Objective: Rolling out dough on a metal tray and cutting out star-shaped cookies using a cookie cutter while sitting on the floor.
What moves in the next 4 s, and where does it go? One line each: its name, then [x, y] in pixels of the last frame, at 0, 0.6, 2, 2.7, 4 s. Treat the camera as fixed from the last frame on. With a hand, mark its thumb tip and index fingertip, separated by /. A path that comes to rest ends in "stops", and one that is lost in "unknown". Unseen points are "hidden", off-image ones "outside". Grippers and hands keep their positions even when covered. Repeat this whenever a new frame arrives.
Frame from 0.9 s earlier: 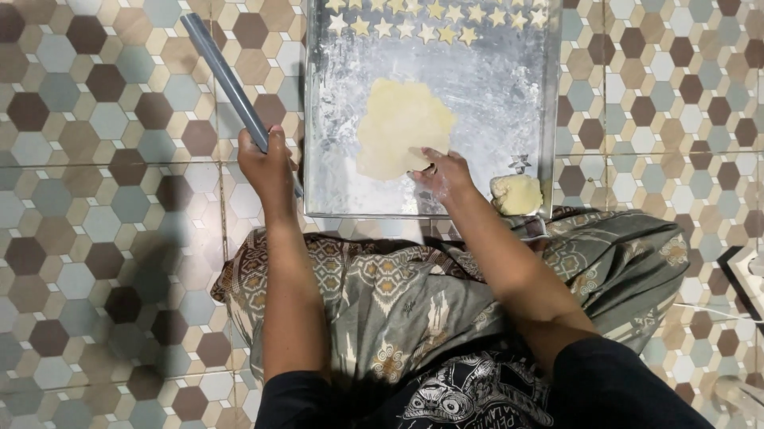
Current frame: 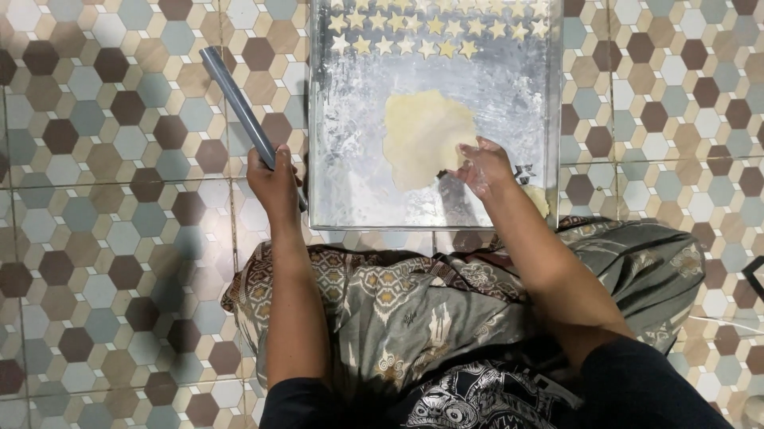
gray pipe rolling pin: [254, 127] [257, 125] [248, 126] [248, 124] [388, 174]
flattened yellow dough sheet: [429, 138] [496, 115] [394, 129] [415, 137] [404, 149]
left hand: [283, 148]/[280, 149] [285, 146]/[283, 148] [277, 145]/[275, 144] [275, 146]/[275, 146] [371, 143]/[354, 124]
right hand: [464, 145]/[467, 138] [515, 99]/[519, 85] [431, 149]/[445, 141] [380, 147]/[383, 116] [385, 130]/[393, 91]

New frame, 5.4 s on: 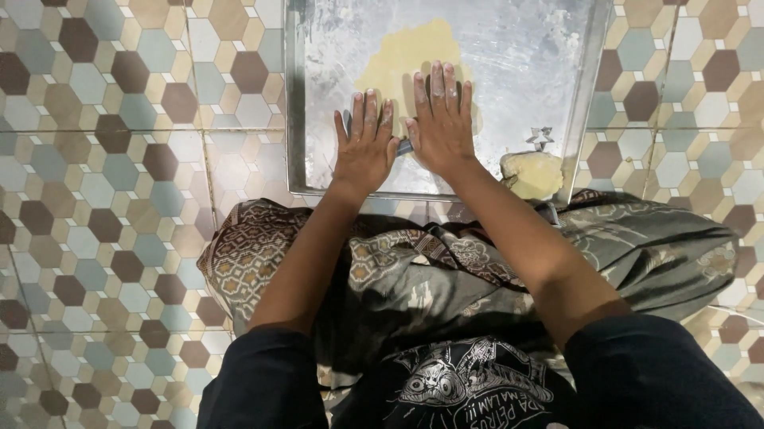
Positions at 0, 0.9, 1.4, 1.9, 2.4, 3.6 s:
gray pipe rolling pin: [405, 145] [407, 151] [406, 159] [405, 139] [402, 117] [399, 131]
flattened yellow dough sheet: [415, 86] [412, 85] [412, 94] [424, 96] [415, 67] [418, 93]
left hand: [397, 140]/[385, 103] [404, 152]/[390, 114] [401, 152]/[388, 119] [381, 114]/[357, 81] [385, 106]/[367, 72] [377, 115]/[352, 82]
right hand: [409, 118]/[420, 75] [412, 133]/[427, 92] [413, 135]/[426, 96] [382, 90]/[400, 38] [388, 86]/[406, 41] [391, 67]/[418, 23]

